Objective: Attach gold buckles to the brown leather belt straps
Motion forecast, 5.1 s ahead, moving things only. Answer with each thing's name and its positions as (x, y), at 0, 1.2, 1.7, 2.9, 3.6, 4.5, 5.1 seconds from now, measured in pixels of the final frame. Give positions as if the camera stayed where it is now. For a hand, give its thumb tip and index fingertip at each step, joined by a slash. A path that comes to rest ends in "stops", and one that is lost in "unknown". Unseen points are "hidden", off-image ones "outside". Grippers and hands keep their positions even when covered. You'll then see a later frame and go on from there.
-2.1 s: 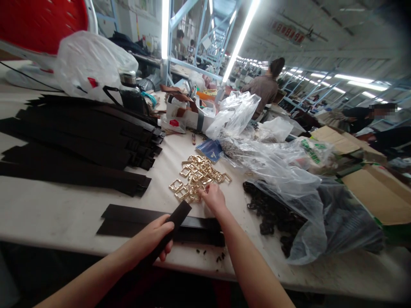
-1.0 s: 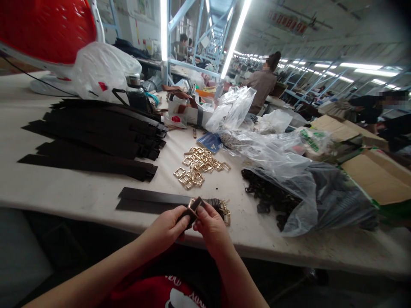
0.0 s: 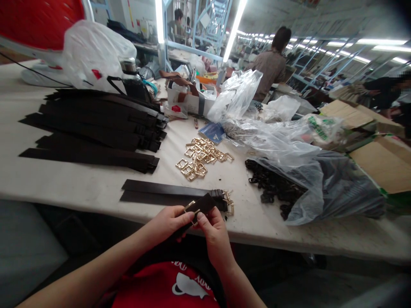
dark brown leather belt strap: (171, 240) (185, 222) (183, 226) (176, 236) (176, 236) (165, 264) (163, 266)
gold buckle: (192, 212) (196, 200) (193, 207) (190, 215) (190, 208) (208, 222) (207, 236)
dark leather keeper loop: hidden hidden (260, 184) (204, 212) (204, 209) (202, 231) (195, 239)
left hand: (197, 214)/(191, 225) (202, 209)/(198, 201) (202, 213)/(196, 212) (201, 213)/(198, 219) (197, 216)/(195, 203) (194, 245)/(195, 249) (191, 255)/(189, 256)
right hand: (199, 214)/(199, 207) (238, 200)/(230, 195) (262, 189)/(263, 185) (210, 205)/(201, 196) (210, 204)/(198, 206) (206, 220)/(195, 224) (199, 237)/(199, 227)

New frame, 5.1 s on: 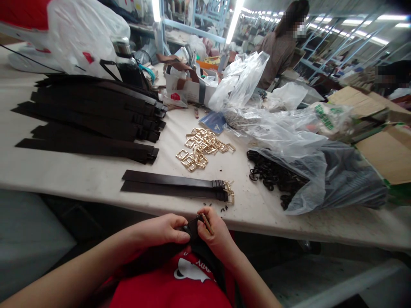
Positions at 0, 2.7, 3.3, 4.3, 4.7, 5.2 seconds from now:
dark brown leather belt strap: (164, 252) (167, 179) stops
gold buckle: (207, 224) (228, 186) stops
dark brown leather belt strap: hidden hidden (183, 208) (164, 212) (155, 202) (161, 220)
dark leather keeper loop: hidden (253, 173) (216, 187) (182, 190) hidden hidden
gold buckle: hidden hidden hidden hidden (200, 157) (197, 184)
right hand: (199, 225)/(199, 216) (251, 176)/(250, 175) (222, 185)/(217, 188) (192, 182)/(187, 182) (204, 161)/(201, 163) (203, 190)/(198, 181)

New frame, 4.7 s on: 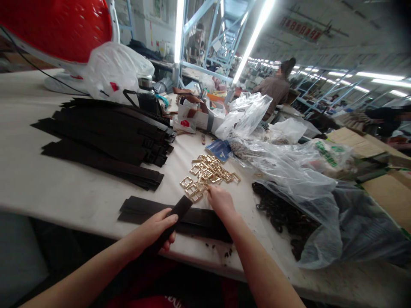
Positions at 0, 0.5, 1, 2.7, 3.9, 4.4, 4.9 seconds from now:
dark brown leather belt strap: (156, 244) (162, 274) (172, 288) (182, 286) hidden hidden (192, 261)
gold buckle: (207, 188) (205, 226) (210, 243) (203, 249) hidden hidden (202, 256)
left hand: (180, 215)/(179, 220) (196, 239)/(195, 245) (205, 262)/(200, 266) (213, 260)/(204, 267) unknown
right hand: (211, 192)/(207, 194) (212, 236)/(207, 223) (214, 244)/(213, 235) (214, 258)/(213, 260) (281, 220)/(285, 216) (283, 217)/(285, 220) (295, 221)/(287, 222)

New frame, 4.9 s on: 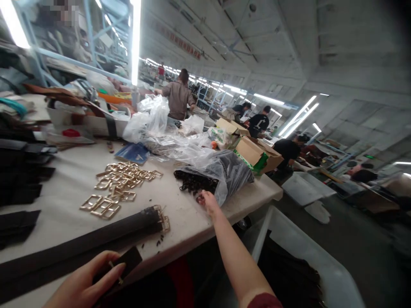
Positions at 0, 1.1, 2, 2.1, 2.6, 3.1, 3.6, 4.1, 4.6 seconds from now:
dark brown leather belt strap: (100, 287) outside outside outside outside outside outside outside outside
gold buckle: (116, 271) (106, 261) (125, 273) (124, 274) (129, 269) (135, 276) (142, 266) (142, 270) (145, 274)
dark leather keeper loop: (200, 196) (126, 247) (112, 291) (112, 290) (117, 289) (112, 302) (118, 296) (122, 296) (123, 300)
left hand: (122, 266)/(120, 268) (120, 257)/(118, 253) outside/(126, 284) (109, 307)/(125, 283) outside/(125, 274) (101, 298)/(112, 306) outside/(112, 307) outside outside
right hand: (203, 189)/(200, 192) (132, 244)/(125, 247) (121, 281)/(138, 283) (120, 279)/(139, 281) (126, 275)/(118, 267) (112, 293)/(111, 292) (122, 276)/(125, 275) (125, 287)/(129, 284) (126, 293)/(128, 285)

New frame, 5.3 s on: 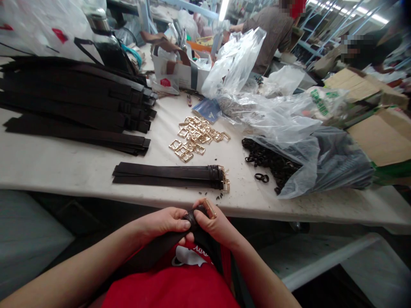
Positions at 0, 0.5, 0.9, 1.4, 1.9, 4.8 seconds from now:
dark brown leather belt strap: (157, 249) (160, 247) (159, 252) (160, 245) (168, 236) hidden
dark leather keeper loop: (189, 222) (189, 219) (187, 234) (188, 228) (189, 223) hidden
gold buckle: (207, 208) (206, 207) (208, 223) (210, 220) (207, 214) hidden
dark leather keeper loop: (194, 219) (194, 218) (193, 232) (195, 226) (196, 220) hidden
left hand: (193, 227)/(194, 230) (193, 230)/(195, 229) (190, 240)/(191, 237) (193, 231)/(189, 239) (181, 233)/(179, 234) unknown
right hand: (196, 213)/(195, 209) (196, 211)/(196, 209) (196, 227)/(194, 224) (201, 215)/(192, 208) (203, 211)/(202, 201) unknown

